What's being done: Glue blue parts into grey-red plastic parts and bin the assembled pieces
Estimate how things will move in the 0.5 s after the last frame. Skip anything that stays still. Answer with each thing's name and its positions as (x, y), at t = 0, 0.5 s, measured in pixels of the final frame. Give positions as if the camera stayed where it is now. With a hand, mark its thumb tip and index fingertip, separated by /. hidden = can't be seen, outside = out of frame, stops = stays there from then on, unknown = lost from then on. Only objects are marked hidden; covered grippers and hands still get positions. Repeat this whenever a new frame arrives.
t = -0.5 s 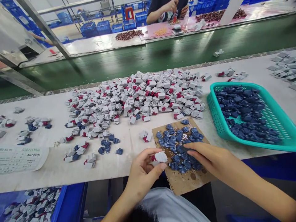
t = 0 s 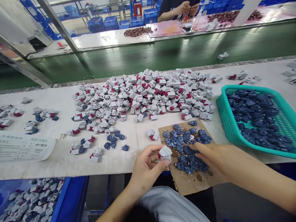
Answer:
right hand: (200, 152)/(194, 154) (197, 153)/(189, 147)

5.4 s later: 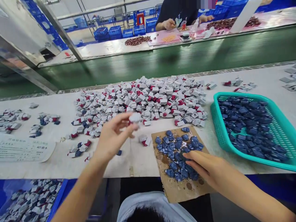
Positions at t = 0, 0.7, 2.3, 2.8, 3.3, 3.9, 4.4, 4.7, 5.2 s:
grey-red plastic part: (136, 118) (156, 160) hidden hidden hidden hidden hidden hidden hidden
grey-red plastic part: hidden hidden (134, 124) (134, 124) (128, 128) (142, 143) (142, 143) (149, 153) (154, 150)
small blue plastic part: hidden hidden hidden hidden hidden (190, 161) (193, 160) (194, 159) (187, 156)
left hand: (144, 126)/(137, 117) (164, 163)/(160, 157) unknown

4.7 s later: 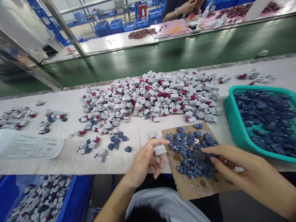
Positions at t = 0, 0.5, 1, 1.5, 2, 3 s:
grey-red plastic part: (160, 150) (164, 146) (167, 149) stops
small blue plastic part: (209, 155) (201, 153) (205, 156) (200, 153) (197, 151) (200, 156)
left hand: (158, 146)/(168, 143) (170, 150)/(164, 139) (172, 155)/(166, 145) stops
right hand: (211, 160)/(201, 154) (203, 157)/(194, 151) (209, 158)/(205, 158) (203, 154)/(200, 157) (202, 152)/(195, 150) (201, 156)/(201, 161)

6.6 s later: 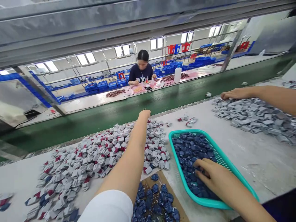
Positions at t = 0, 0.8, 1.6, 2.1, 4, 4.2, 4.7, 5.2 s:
grey-red plastic part: hidden (141, 126) outside outside hidden hidden hidden hidden
small blue plastic part: hidden (182, 216) outside outside hidden hidden hidden hidden
grey-red plastic part: (114, 206) (114, 206) (114, 206) (114, 206) outside outside outside outside
small blue plastic part: hidden hidden hidden hidden (179, 217) outside outside outside
left hand: (154, 117)/(152, 114) (139, 133)/(143, 126) outside/(120, 221) outside outside/(123, 216) outside/(120, 198) outside/(111, 219) outside/(119, 216)
right hand: (197, 169)/(196, 172) (179, 218)/(177, 209) unknown

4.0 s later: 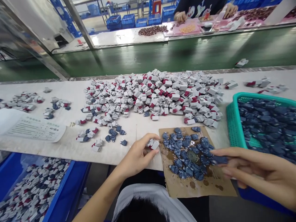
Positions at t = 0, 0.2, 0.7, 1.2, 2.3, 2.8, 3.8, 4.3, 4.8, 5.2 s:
grey-red plastic part: (153, 144) (155, 148) (151, 148) (157, 147) (163, 148) (166, 152) hidden hidden hidden hidden
small blue plastic part: (220, 160) (206, 160) (195, 155) (192, 156) (194, 153) (180, 152) hidden hidden hidden hidden
grey-red plastic part: (242, 62) (242, 62) (242, 62) (242, 62) (242, 62) (242, 62) (242, 62) (242, 62) (159, 68) (165, 49)
left hand: (159, 149)/(161, 141) (158, 147)/(157, 131) (149, 145)/(156, 139) (165, 154)/(161, 140) (164, 149)/(157, 144) (177, 161)/(164, 143) unknown
right hand: (219, 164)/(209, 153) (206, 162)/(199, 159) (197, 157)/(191, 154) (200, 161)/(189, 156) (198, 158)/(191, 155) (186, 156)/(177, 151) (262, 134)/(260, 132) (243, 140)/(241, 133) (269, 134)/(249, 133) (225, 159)/(213, 153)

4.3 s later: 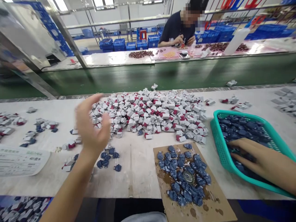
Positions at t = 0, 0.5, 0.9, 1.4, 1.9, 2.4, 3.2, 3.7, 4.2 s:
grey-red plastic part: (154, 87) (149, 88) (153, 74) (145, 140) (151, 171) (163, 185) (67, 196) hidden hidden
small blue plastic part: hidden hidden (218, 179) (189, 176) (185, 181) (177, 190) (83, 189) hidden hidden
left hand: (108, 110)/(103, 91) (152, 91)/(151, 87) (151, 80)/(152, 76) (152, 142)/(148, 137) (158, 181)/(154, 172) (170, 206)/(160, 190) (86, 194)/(81, 191) (105, 132)/(100, 112) (178, 89)/(175, 85)
right hand: (230, 155)/(227, 148) (248, 151)/(233, 149) (218, 181)/(207, 173) (206, 187)/(185, 178) unknown

